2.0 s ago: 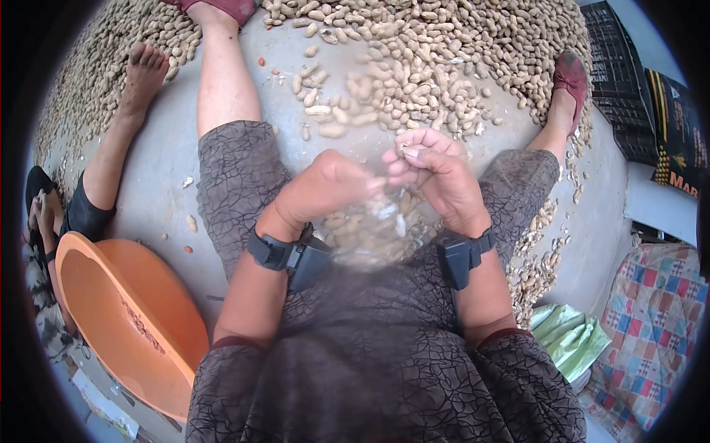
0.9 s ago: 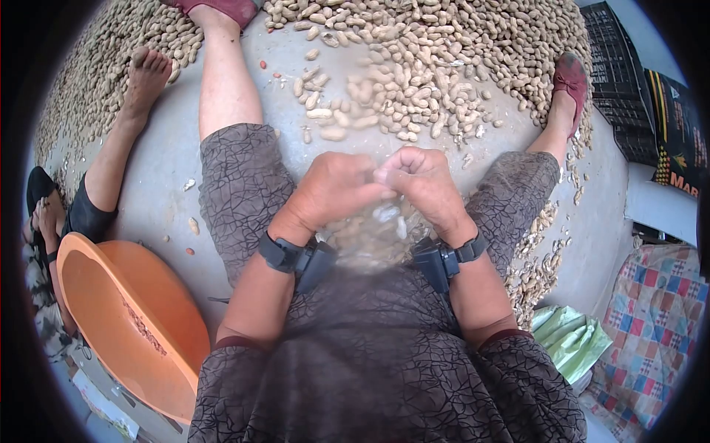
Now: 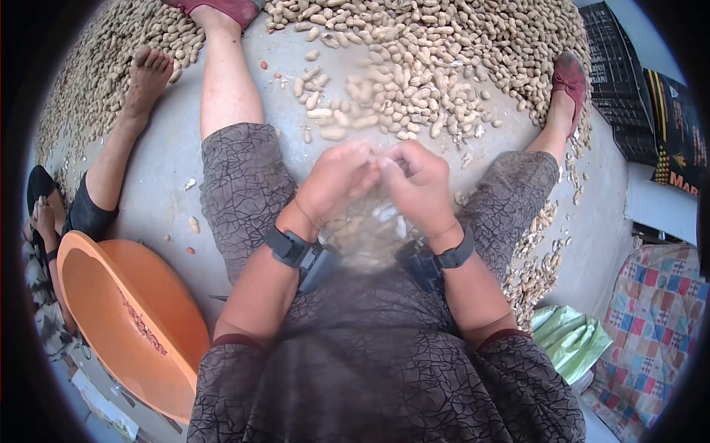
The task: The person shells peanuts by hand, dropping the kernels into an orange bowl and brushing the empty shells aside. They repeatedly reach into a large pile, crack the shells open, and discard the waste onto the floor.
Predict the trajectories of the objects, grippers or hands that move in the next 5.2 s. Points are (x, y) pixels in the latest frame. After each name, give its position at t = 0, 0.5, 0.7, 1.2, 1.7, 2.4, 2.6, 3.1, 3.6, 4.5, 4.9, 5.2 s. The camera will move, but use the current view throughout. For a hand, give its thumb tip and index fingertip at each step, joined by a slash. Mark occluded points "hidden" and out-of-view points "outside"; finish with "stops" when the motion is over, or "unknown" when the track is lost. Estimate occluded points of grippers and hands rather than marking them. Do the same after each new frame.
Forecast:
peanut pod: (407, 135) (407, 135) (407, 135) (406, 136) (381, 149) (386, 157) (386, 159) (388, 156) (382, 157) (388, 162) (383, 160) (378, 165)
left hand: (371, 147)/(380, 159) (367, 147)/(377, 160) (371, 152)/(382, 163) (359, 159)/(372, 151) (368, 150)/(378, 146) (386, 164)/(402, 147) (382, 173)/(400, 159) (384, 172)/(401, 156) (380, 180)/(397, 163) (386, 179)/(396, 165) (374, 167)/(386, 164) (373, 169)/(388, 154)
right hand: (384, 159)/(382, 161) (376, 168)/(384, 171) (382, 163)/(389, 166) (405, 142)/(410, 137) (386, 153)/(382, 148) (381, 158)/(366, 149) (384, 161)/(372, 156) (382, 161)/(372, 155) (380, 161)/(371, 155) (376, 164)/(372, 163) (393, 155)/(379, 178) (388, 173)/(373, 179)

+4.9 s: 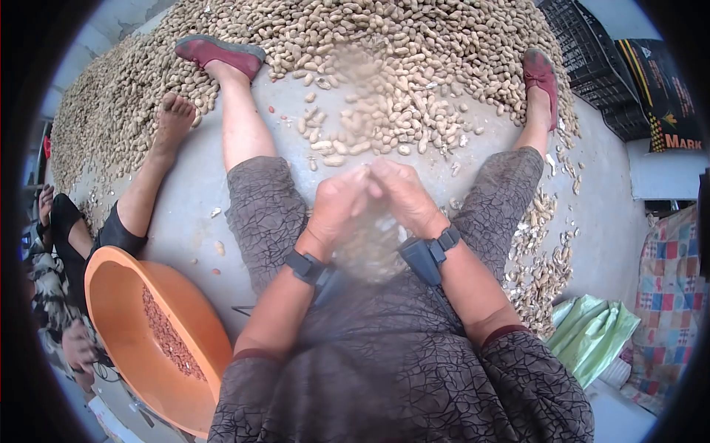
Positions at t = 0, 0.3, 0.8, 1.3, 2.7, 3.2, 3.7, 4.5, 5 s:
peanut pod: (369, 169) (366, 174) (362, 189) (356, 199) (369, 199) (370, 203) (379, 206) (374, 218) (382, 204)
left hand: (364, 176)/(375, 174) (362, 176)/(374, 165) (361, 193)/(373, 181) (347, 190)/(355, 202) (367, 200)/(367, 199) (368, 208)/(366, 208) (359, 198)/(361, 206) (370, 214)/(372, 225) (364, 208)/(381, 205)
right hand: (374, 162)/(367, 183) (372, 176)/(362, 184) (367, 193)/(363, 196) (361, 216)/(362, 215) (374, 211)/(378, 205) (372, 214)/(379, 212) (381, 208)/(387, 209) (374, 225)/(379, 222) (383, 203)/(379, 203)

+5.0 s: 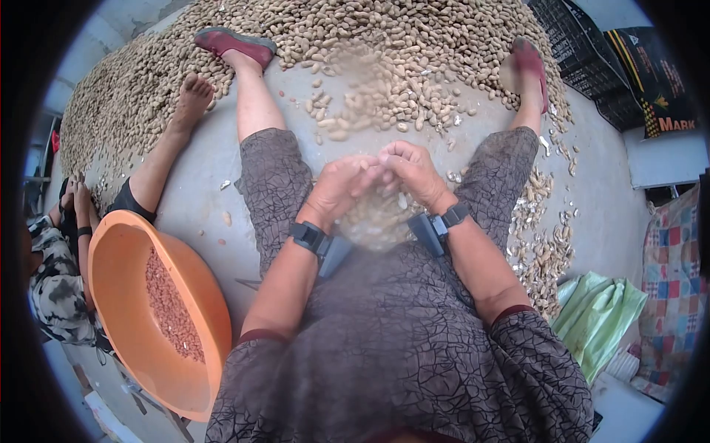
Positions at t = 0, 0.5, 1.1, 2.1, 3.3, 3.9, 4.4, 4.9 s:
peanut pod: hidden hidden hidden (401, 147) (370, 161) (370, 164) stops
left hand: (365, 161)/(380, 160) (368, 164)/(379, 158) (352, 164)/(363, 159) (493, 325)/(478, 307) (366, 162)/(372, 170) stops
right hand: (381, 158)/(378, 161) (371, 174)/(370, 174) (398, 137)/(403, 129) (406, 141)/(402, 141) (377, 167)/(376, 161) (371, 168)/(375, 167) (375, 176)/(381, 173) (370, 177)/(373, 181)

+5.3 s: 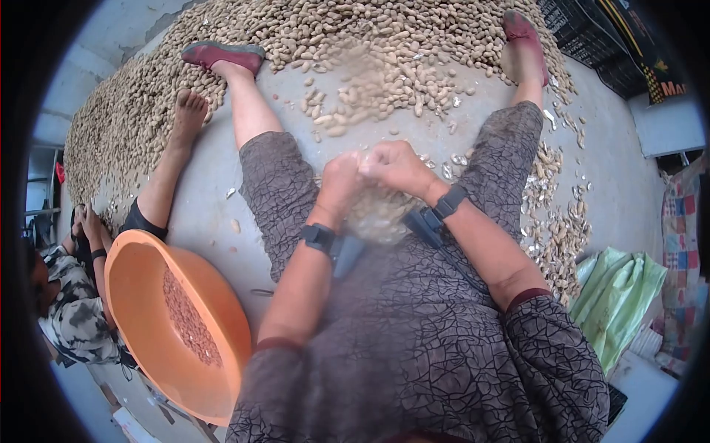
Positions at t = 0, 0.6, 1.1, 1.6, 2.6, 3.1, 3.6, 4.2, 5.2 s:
left hand: (363, 155)/(365, 165) (362, 151)/(368, 165) (361, 154)/(365, 161) (358, 153)/(365, 158) (371, 161)/(371, 161) (365, 169)/(376, 165) (371, 168)/(376, 169) (351, 162)/(356, 164) (354, 154)/(361, 149)
right hand: (366, 169)/(368, 171) (370, 163)/(376, 165) (371, 163)/(374, 165) (372, 159)/(371, 160) (380, 158)/(378, 166) (376, 163)/(375, 165) (373, 172)/(372, 163) (391, 168)/(390, 162) (377, 153)/(377, 159)

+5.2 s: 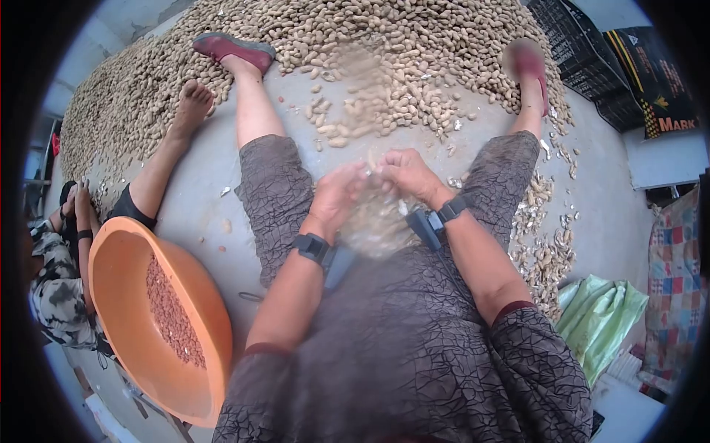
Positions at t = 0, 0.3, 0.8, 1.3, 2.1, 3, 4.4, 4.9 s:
peanut pod: (372, 163) (367, 169) (370, 172) (372, 176) (373, 175) (375, 166) (376, 173) (362, 174)
left hand: (356, 168)/(363, 163) (363, 172)/(368, 166) (371, 178)/(379, 167) (376, 185)/(385, 170) (374, 185)/(381, 167) (368, 174)/(371, 161) (366, 172)/(376, 170) (360, 177)/(363, 180)
right hand: (379, 170)/(378, 175) (371, 177)/(372, 182) (372, 171)/(370, 179) (375, 172)/(363, 174) (372, 173)/(366, 176) (378, 167)/(375, 172) (384, 171)/(378, 177) (368, 182)/(372, 180)

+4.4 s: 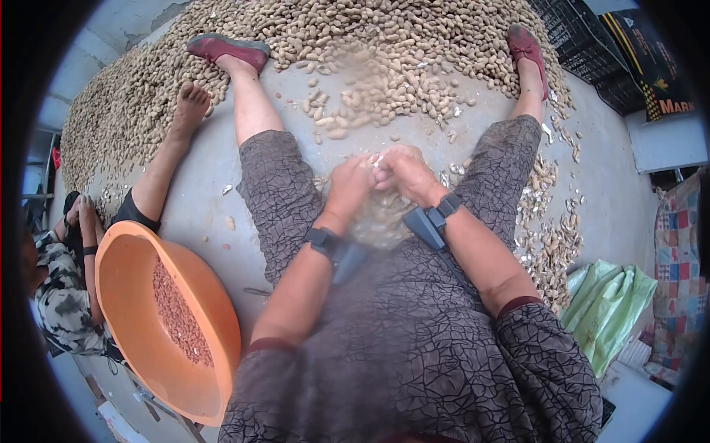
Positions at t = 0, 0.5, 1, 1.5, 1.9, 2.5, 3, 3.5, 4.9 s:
left hand: (366, 161)/(376, 159) (361, 167)/(364, 170) (352, 152)/(374, 163) (371, 163)/(380, 165) (370, 165)/(376, 177) (366, 160)/(371, 166) (371, 172)/(376, 167) (377, 173)/(381, 177) (364, 161)/(373, 173)
right hand: (384, 159)/(378, 166) (368, 171)/(372, 168) (373, 165)/(375, 167) (384, 156)/(382, 161) (379, 165)/(383, 167) (376, 167)/(380, 169) (372, 162)/(379, 171) (379, 160)/(382, 166) (372, 158)/(378, 166)

